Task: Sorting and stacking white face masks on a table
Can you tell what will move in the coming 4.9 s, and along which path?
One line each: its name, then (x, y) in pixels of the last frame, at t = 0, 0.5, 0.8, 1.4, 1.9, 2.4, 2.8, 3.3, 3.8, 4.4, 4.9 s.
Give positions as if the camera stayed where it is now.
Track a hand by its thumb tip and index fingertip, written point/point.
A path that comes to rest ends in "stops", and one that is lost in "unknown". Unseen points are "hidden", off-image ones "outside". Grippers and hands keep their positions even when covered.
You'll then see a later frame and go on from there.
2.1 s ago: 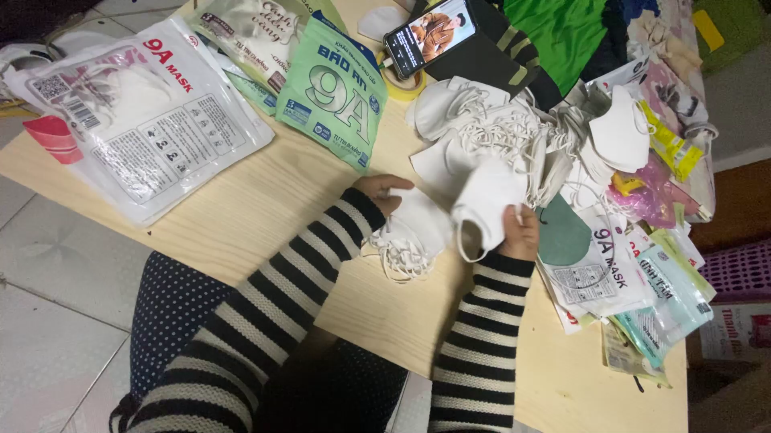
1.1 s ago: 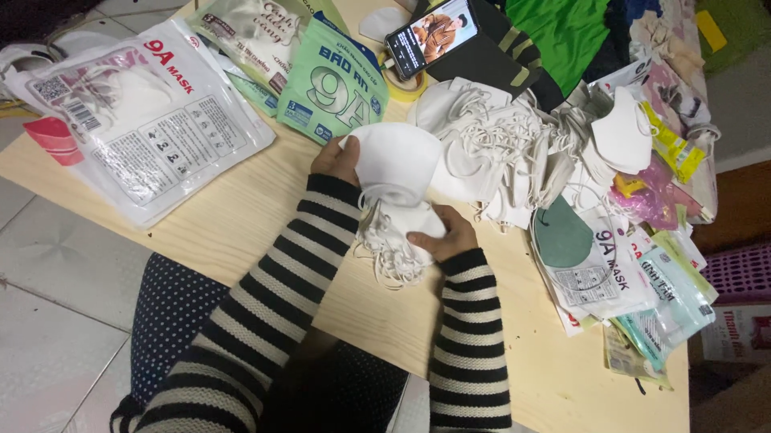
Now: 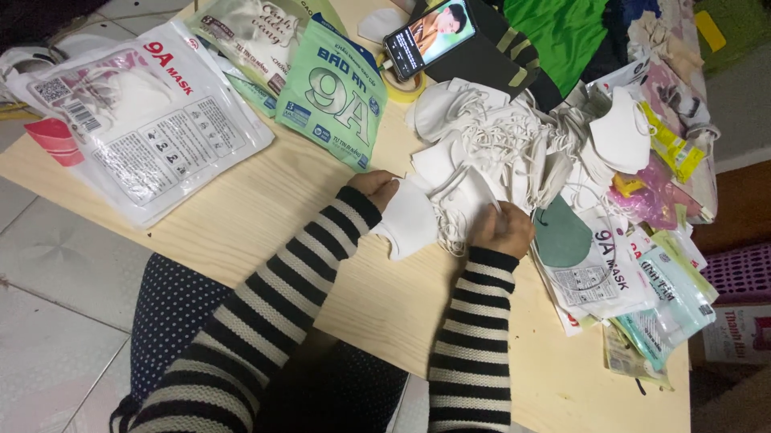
white face mask: (472, 197) (456, 211) (414, 221) (412, 224) (414, 226) (404, 221) hidden hidden hidden hidden hidden
white face mask: hidden hidden hidden hidden (475, 202) (479, 200) (432, 216) (422, 217) (424, 218) (418, 221) (416, 222)
left hand: (394, 183)/(398, 183) (396, 181)/(395, 180) (402, 180)/(403, 180) (399, 191)/(402, 188) (406, 196)/(400, 188) (395, 186)/(392, 188) (407, 178)/(393, 176) (420, 189)/(409, 180) (404, 179)/(395, 179) (405, 188)/(379, 206) (408, 191)/(378, 204)
right hand: (493, 208)/(498, 205) (464, 210)/(470, 209) (434, 214)/(440, 214) (437, 205)/(442, 206) (472, 221)/(496, 214) (489, 206)/(499, 209) (451, 214)/(457, 216) (436, 212)/(442, 215) (441, 209)/(444, 214) (479, 205)/(484, 203) (474, 218)/(507, 205)

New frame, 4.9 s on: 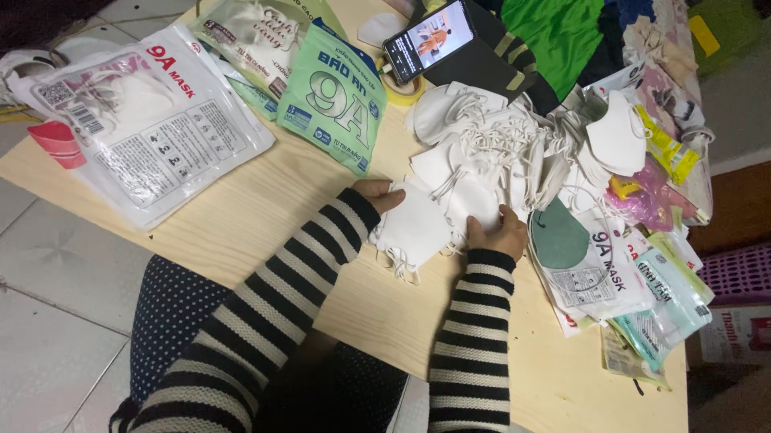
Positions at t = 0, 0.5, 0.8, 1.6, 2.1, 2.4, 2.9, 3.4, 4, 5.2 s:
white face mask: (472, 203) (481, 199) (463, 210) (413, 226) (412, 227) (409, 227) hidden hidden hidden hidden
white face mask: hidden hidden hidden (466, 203) (465, 204) (496, 205) (417, 227) (417, 230) (417, 229) hidden
white face mask: hidden hidden hidden hidden hidden hidden hidden (467, 201) (467, 206) (421, 227)
left hand: (407, 194)/(377, 207) (405, 194)/(380, 210) (401, 193)/(392, 199) (404, 191)/(387, 210) (402, 192)/(395, 198) (402, 191)/(386, 209) (409, 191)/(404, 197) (405, 193)/(378, 211) (407, 194)/(375, 206) (406, 189)/(384, 207)
right hand: (472, 220)/(505, 208) (498, 214)/(510, 216) (474, 213)/(483, 212) (475, 217)/(496, 209) (475, 216)/(486, 218) (516, 212)/(520, 217) (439, 216)/(444, 217) (472, 218)/(486, 213) (467, 224)/(491, 217) (445, 216)/(452, 215)

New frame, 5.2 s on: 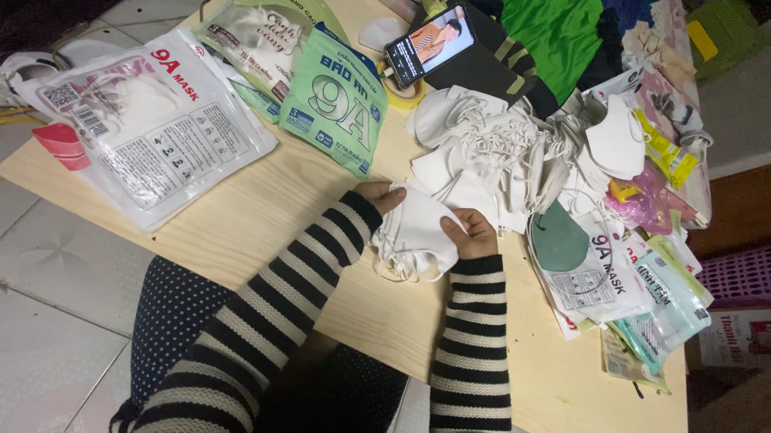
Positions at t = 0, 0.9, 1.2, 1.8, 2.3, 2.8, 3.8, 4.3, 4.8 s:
white face mask: (472, 196) (468, 203) (468, 202) (478, 198) (444, 219) (428, 222) (405, 231) (405, 226) hidden
white face mask: hidden hidden hidden hidden hidden hidden (466, 197) (458, 217) (416, 229)
left hand: (406, 190)/(385, 209) (402, 200)/(408, 172) (399, 204)/(413, 194) (403, 204)/(413, 192) (408, 191)/(405, 186) (396, 182)/(398, 182) (401, 190)/(398, 198) (405, 188)/(400, 191) (406, 191)/(404, 191)
right hand: (445, 217)/(452, 217) (473, 226)/(501, 213) (470, 227)/(496, 216) (496, 212)/(510, 217) (469, 215)/(477, 206) (456, 215)/(463, 208) (418, 222)/(427, 220) (486, 216)/(489, 214) (453, 207)/(456, 209)

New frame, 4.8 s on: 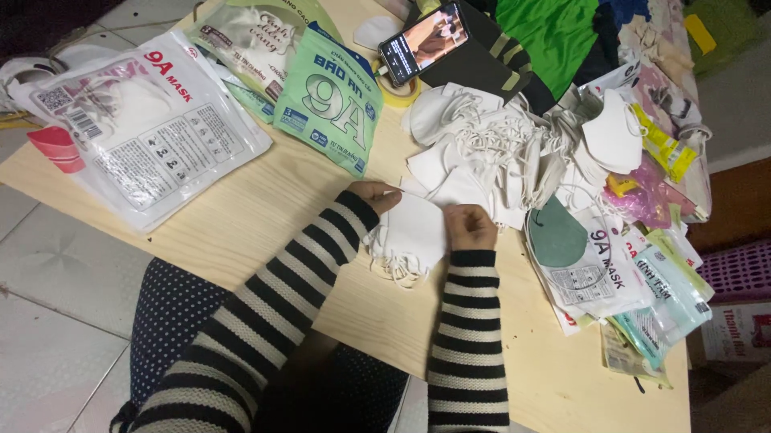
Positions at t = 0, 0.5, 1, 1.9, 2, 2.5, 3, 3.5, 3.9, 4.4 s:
white face mask: (461, 190) (465, 198) (473, 202) (421, 223) (420, 221) (416, 221) (409, 218) hidden hidden hidden
white face mask: hidden hidden hidden hidden hidden hidden (461, 205) (411, 178) (348, 139) (417, 226)
left hand: (402, 190)/(401, 191) (405, 185)/(405, 181) (396, 199)/(402, 189) (396, 190)/(393, 184) (391, 184)/(390, 179) (396, 180)/(392, 185) (387, 176)/(386, 182) (373, 160)/(370, 156) (386, 172)/(384, 162) (393, 191)/(395, 180)
right hand: (451, 205)/(453, 208) (462, 222)/(489, 214) (497, 210)/(506, 210) (456, 209)/(455, 203) (454, 207)/(453, 204) (450, 208)/(450, 202) (491, 208)/(488, 203) (480, 205)/(481, 202) (443, 218)/(456, 211) (452, 215)/(460, 216)

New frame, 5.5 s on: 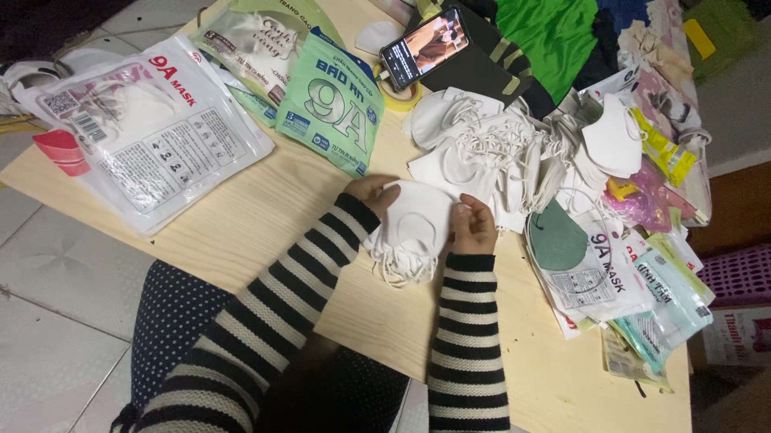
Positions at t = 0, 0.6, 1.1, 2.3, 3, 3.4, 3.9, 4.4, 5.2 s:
white face mask: (420, 216) (394, 171) (407, 220) hidden hidden hidden hidden hidden hidden
stack of white face masks: (402, 255) (396, 236) (470, 211) stops
white face mask: hidden hidden hidden (414, 230) (416, 230) (414, 227) (395, 223) hidden hidden
white face mask: hidden hidden hidden (479, 200) (476, 207) (475, 208) (429, 223) (412, 229) (417, 226)
left hand: (396, 186)/(396, 177) (351, 141)/(360, 143) (396, 188)/(392, 192) (402, 191)/(402, 192) (402, 198)/(403, 197) (401, 197)/(401, 198) (400, 196)/(400, 200) (405, 198)/(405, 203) (407, 200)/(399, 195)
right hand: (459, 205)/(464, 198) (395, 237)/(417, 212) (477, 222)/(507, 202) (434, 212)/(441, 210) (472, 223)/(508, 207) (499, 211)/(507, 214) (461, 210)/(467, 209) (439, 208)/(447, 208) (476, 224)/(502, 217)

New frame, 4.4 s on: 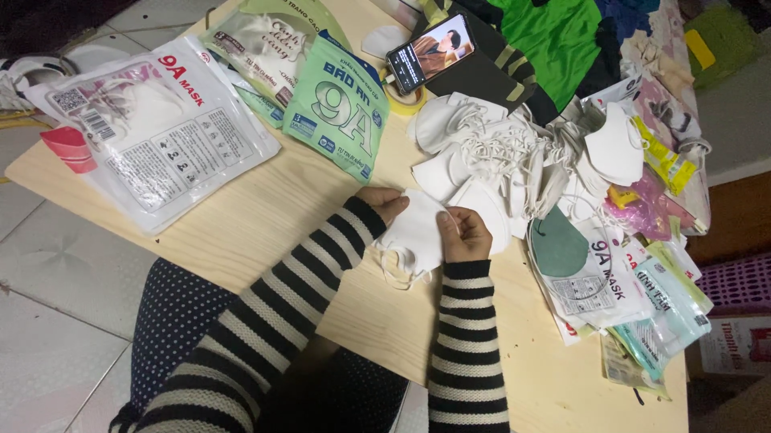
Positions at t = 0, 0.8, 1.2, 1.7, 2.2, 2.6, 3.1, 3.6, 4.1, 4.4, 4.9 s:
white face mask: (482, 203) (478, 209) (497, 212) (423, 225) (420, 227) (421, 227) (413, 226) hidden hidden hidden hidden
white face mask: hidden hidden hidden (480, 201) (477, 209) (476, 207) (474, 214) (422, 229) (421, 230) (422, 230) (414, 225)
white face mask: hidden hidden hidden hidden hidden hidden hidden (481, 202) (481, 208) (480, 210) (471, 217)
right hand: (442, 211)/(449, 211) (477, 228)/(503, 222) (531, 219)/(538, 225) (451, 216)/(459, 217) (475, 227)/(504, 214) (471, 229)/(492, 225) (497, 220)/(499, 221) (440, 221)/(444, 224) (473, 227)/(511, 215) (481, 226)/(509, 217) (498, 216)/(499, 218)

